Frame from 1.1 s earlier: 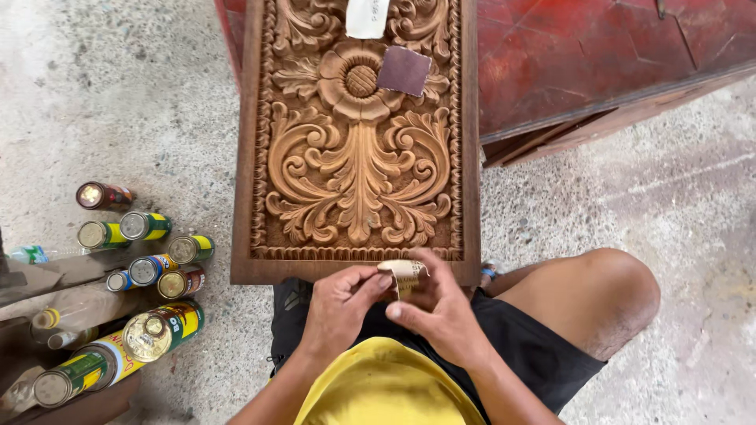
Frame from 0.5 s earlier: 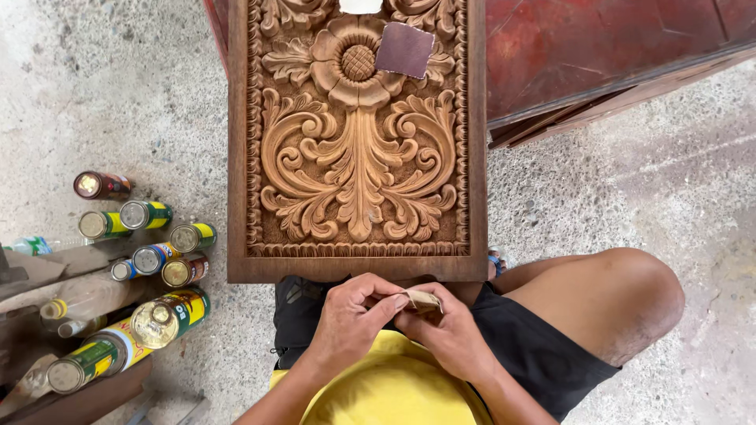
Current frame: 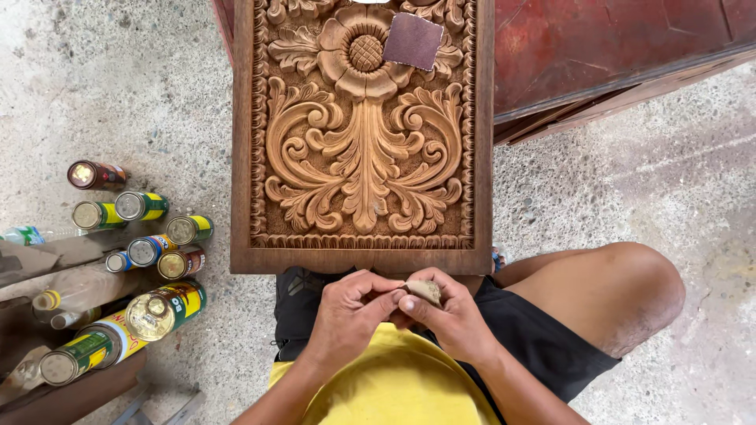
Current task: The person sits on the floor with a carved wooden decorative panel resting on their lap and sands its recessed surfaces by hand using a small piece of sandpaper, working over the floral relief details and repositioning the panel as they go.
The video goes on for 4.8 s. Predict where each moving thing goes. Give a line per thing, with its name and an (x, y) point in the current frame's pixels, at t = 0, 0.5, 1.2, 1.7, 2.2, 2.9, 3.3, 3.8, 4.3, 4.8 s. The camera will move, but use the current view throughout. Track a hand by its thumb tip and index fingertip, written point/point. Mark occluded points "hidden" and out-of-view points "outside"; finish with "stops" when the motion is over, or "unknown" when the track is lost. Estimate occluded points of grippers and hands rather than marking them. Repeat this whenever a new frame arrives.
carved wooden panel: (365, 94) (364, 92) (370, 70) (374, 71) (369, 72) stops
small folded sandpaper piece: (423, 292) (514, 233) (348, 220) (402, 149) (401, 155) (399, 151) (415, 138) (407, 147) (424, 148) (406, 154)
left hand: (395, 296)/(397, 286) (264, 216)/(227, 189) (371, 224)/(372, 208) (411, 163)/(399, 153) (408, 167)/(396, 164) (413, 157)/(401, 152) (427, 149)/(412, 146) (419, 152)/(407, 148) (437, 148)/(428, 147) (408, 164)/(401, 159)
right hand: (408, 297)/(406, 293) (500, 223)/(507, 219) (396, 282)/(413, 241) (469, 168)/(486, 155) (461, 168)/(481, 153) stops

